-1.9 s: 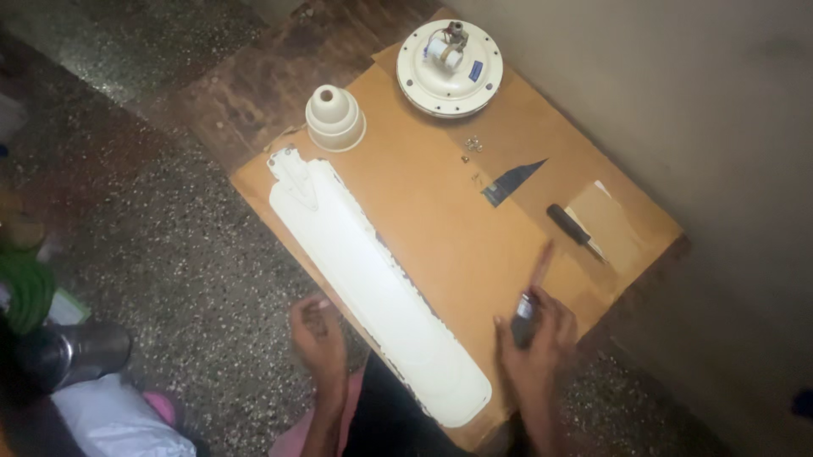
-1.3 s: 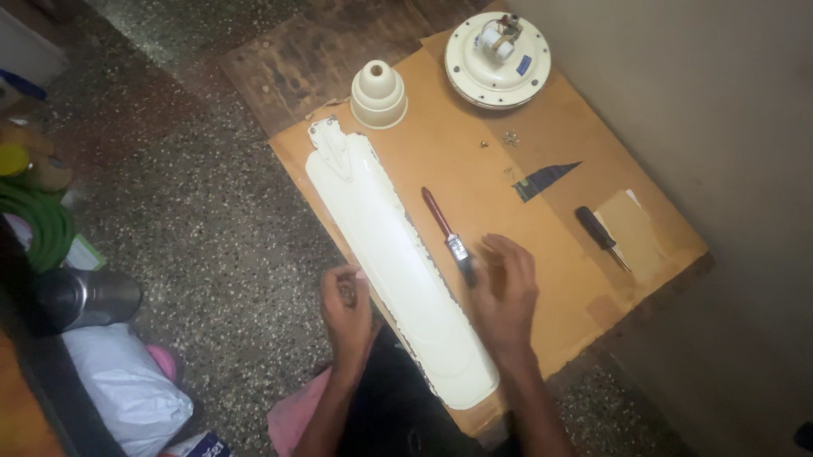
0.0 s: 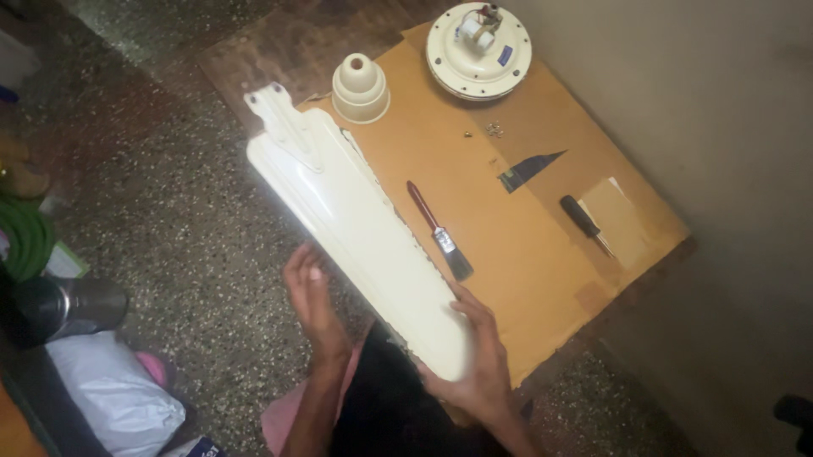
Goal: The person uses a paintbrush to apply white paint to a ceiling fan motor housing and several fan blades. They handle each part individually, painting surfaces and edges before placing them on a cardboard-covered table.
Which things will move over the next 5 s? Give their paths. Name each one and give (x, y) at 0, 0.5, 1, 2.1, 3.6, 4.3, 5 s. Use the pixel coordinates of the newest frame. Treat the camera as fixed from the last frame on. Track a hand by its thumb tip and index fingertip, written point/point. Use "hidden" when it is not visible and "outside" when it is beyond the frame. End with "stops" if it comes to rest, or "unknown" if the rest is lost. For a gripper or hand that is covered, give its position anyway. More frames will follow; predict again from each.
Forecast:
red-handled paintbrush: (440, 232) hidden hidden hidden (443, 284) (399, 260) (427, 257)
cream fan blade with chipped edges: (368, 241) (449, 268) (425, 202) (299, 222) (441, 253) (444, 258) (420, 256)
left hand: (315, 270)/(305, 245) (363, 214)/(387, 180) (382, 91)/(391, 62) (131, 238)/outside (264, 213)/(288, 206) (229, 243)/(278, 213) (217, 247)/(273, 219)
right hand: (424, 365)/(454, 301) (534, 388)/(564, 325) (538, 330)/(569, 274) (469, 250)/(467, 230) (423, 283)/(423, 268) (380, 268)/(378, 246) (387, 261)/(381, 233)

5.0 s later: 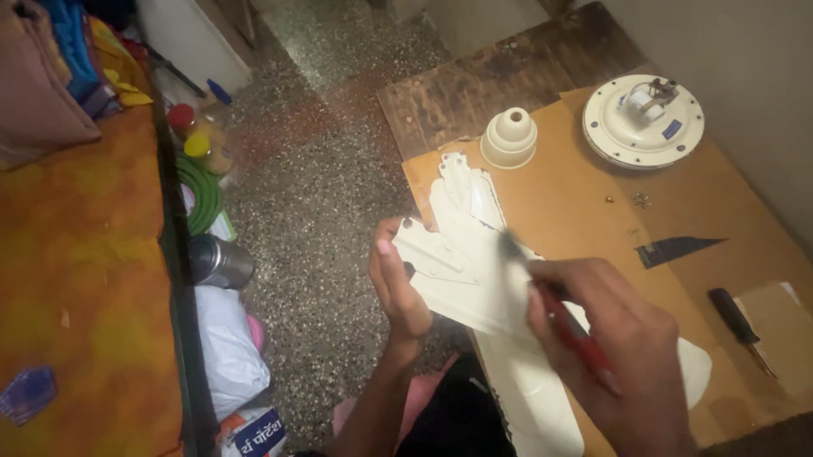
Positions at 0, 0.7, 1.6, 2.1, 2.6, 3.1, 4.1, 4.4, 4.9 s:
red-handled paintbrush: (553, 305) (591, 257) (541, 273) (533, 303) (676, 319) (722, 328) (778, 418) outside outside
cream fan blade with chipped edges: (527, 302) (543, 301) (526, 301) (503, 294) (544, 299) (564, 301) (565, 306) (557, 305) (538, 296)
left hand: (377, 244)/(421, 232) (404, 236)/(422, 229) (383, 245)/(428, 223) (356, 255)/(425, 224) (422, 230)/(416, 221) (445, 226)/(441, 222) (443, 218)/(424, 208) (421, 207)/(411, 199) (410, 210)/(405, 200)
right hand: (520, 296)/(523, 270) (546, 279)/(549, 250) (506, 269)/(509, 248) (501, 307)/(493, 278) (642, 313)/(644, 290) (680, 324)/(679, 297) (746, 399)/(744, 383) outside (800, 449)/(800, 438)

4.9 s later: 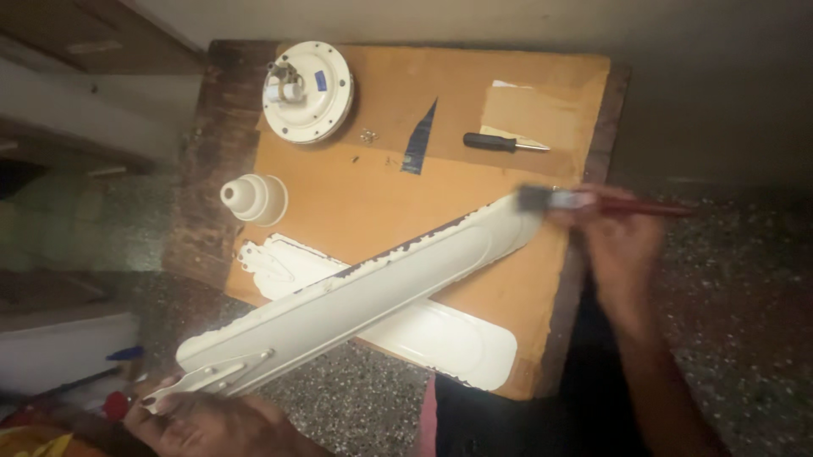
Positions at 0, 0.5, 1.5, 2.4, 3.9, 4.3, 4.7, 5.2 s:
red-handled paintbrush: (605, 203) (585, 224) (360, 330) (633, 253) (543, 230) (588, 250) (576, 233) (523, 241)
cream fan blade with chipped edges: (362, 298) (353, 321) (319, 309) (360, 310) (366, 315) (374, 318) (337, 311) (353, 296)
left hand: (166, 403)/(175, 387) (120, 408)/(135, 409) (149, 357)/(126, 359) (184, 374)/(152, 384) (195, 379)/(197, 338) (178, 385)/(195, 347) (175, 399)/(188, 357) (179, 414)/(191, 379)
right hand: (581, 197)/(579, 186) (582, 218)/(578, 208) (334, 341)/(345, 329) (601, 258)/(610, 249) (537, 229)/(528, 225) (580, 250)/(571, 240) (565, 240)/(566, 223) (507, 236)/(507, 228)

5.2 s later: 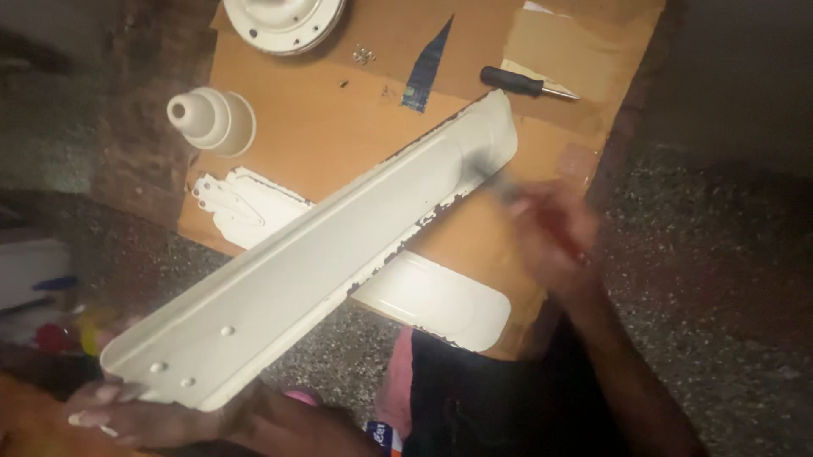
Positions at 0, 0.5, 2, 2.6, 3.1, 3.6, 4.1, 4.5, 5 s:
red-handled paintbrush: (527, 207) (547, 171) (489, 232) (438, 189) (434, 227) (372, 327) (306, 339) (246, 346) (264, 454)
cream fan blade with chipped edges: (324, 260) (321, 262) (306, 263) (269, 279) (250, 325) (256, 319) (228, 337) (207, 356) (185, 412)
left hand: (101, 408)/(116, 362) (170, 369)/(93, 381) (87, 396)/(118, 374) (68, 398)/(112, 365) (51, 435)/(96, 397) (74, 421)/(117, 383) (74, 430)/(115, 389) (73, 430)/(112, 389) outside/(86, 394)
right hand: (509, 200)/(510, 190) (540, 175)/(548, 154) (474, 239)/(458, 238) (449, 187)/(421, 178) (431, 217)/(412, 212) (375, 333)/(342, 327) (311, 345)/(266, 338) (270, 359)/(208, 354) (271, 426)/(215, 444)

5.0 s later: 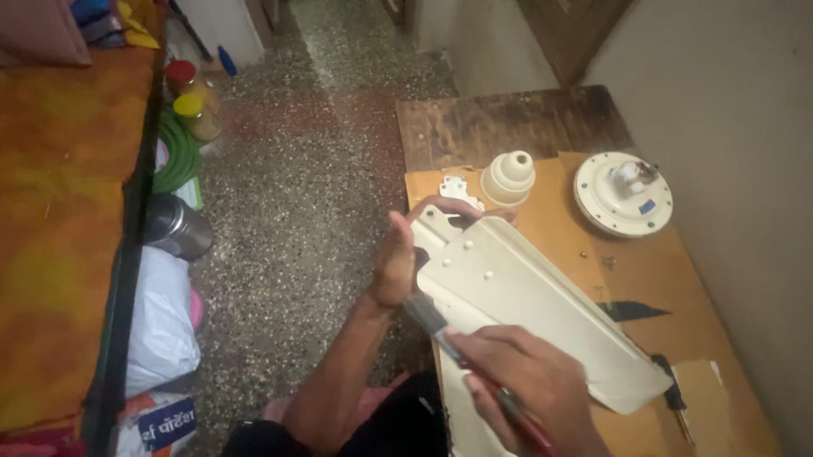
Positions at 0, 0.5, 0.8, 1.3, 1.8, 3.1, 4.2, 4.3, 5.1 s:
red-handled paintbrush: (473, 368) (487, 316) (464, 318) (512, 294) (478, 308) (665, 399) outside outside outside
cream fan blade with chipped edges: (533, 311) (524, 302) (516, 306) (511, 304) (506, 305) (535, 290) (476, 293) (466, 292) (552, 323)
left hand: (399, 211)/(475, 218) (353, 206)/(475, 187) (347, 210)/(471, 188) (346, 214)/(456, 182) (346, 215)/(455, 181) (422, 213)/(450, 192) (387, 233)/(427, 204) (378, 218)/(422, 196) (467, 306)/(458, 217)
right hand: (491, 362)/(469, 325) (481, 326)/(463, 287) (465, 323)/(450, 281) (502, 316)/(484, 282) (475, 306)/(459, 265) (675, 384)/(662, 364) outside/(703, 447) outside outside/(622, 452)

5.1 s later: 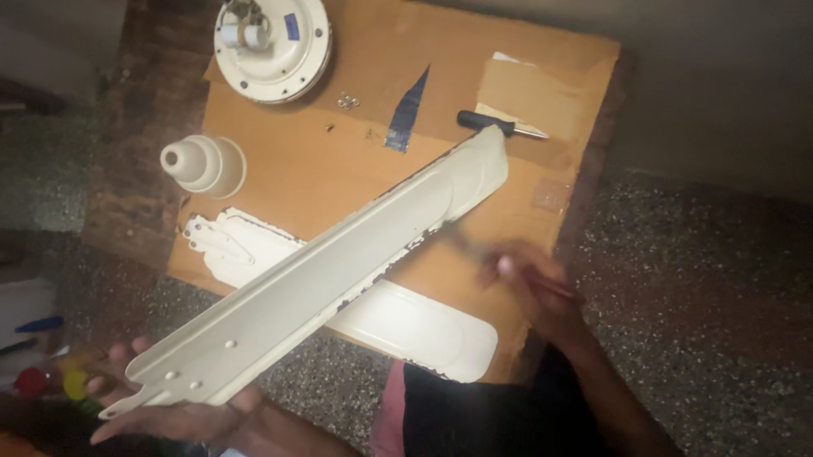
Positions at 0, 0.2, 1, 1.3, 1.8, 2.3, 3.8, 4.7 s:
red-handled paintbrush: (511, 263) (482, 277) (419, 312) (391, 335) (313, 409) (278, 371) (338, 399) (588, 234)
cream fan blade with chipped edges: (328, 277) (329, 276) (350, 268) (343, 274) (330, 280) (310, 297) (308, 327) (345, 294)
left hand: (248, 396)/(96, 431) (242, 409)/(88, 439) outside/(134, 397) outside/(156, 415) (127, 451)/(166, 393) outside/(175, 393) (122, 429)/(101, 383) (124, 408)/(103, 360)
right hand: (506, 255)/(487, 247) (482, 280)/(468, 271) (415, 350)/(402, 339) (401, 345)/(386, 329) (326, 397)/(316, 371) (277, 418)/(244, 394) (344, 406)/(334, 387) (571, 233)/(569, 226)

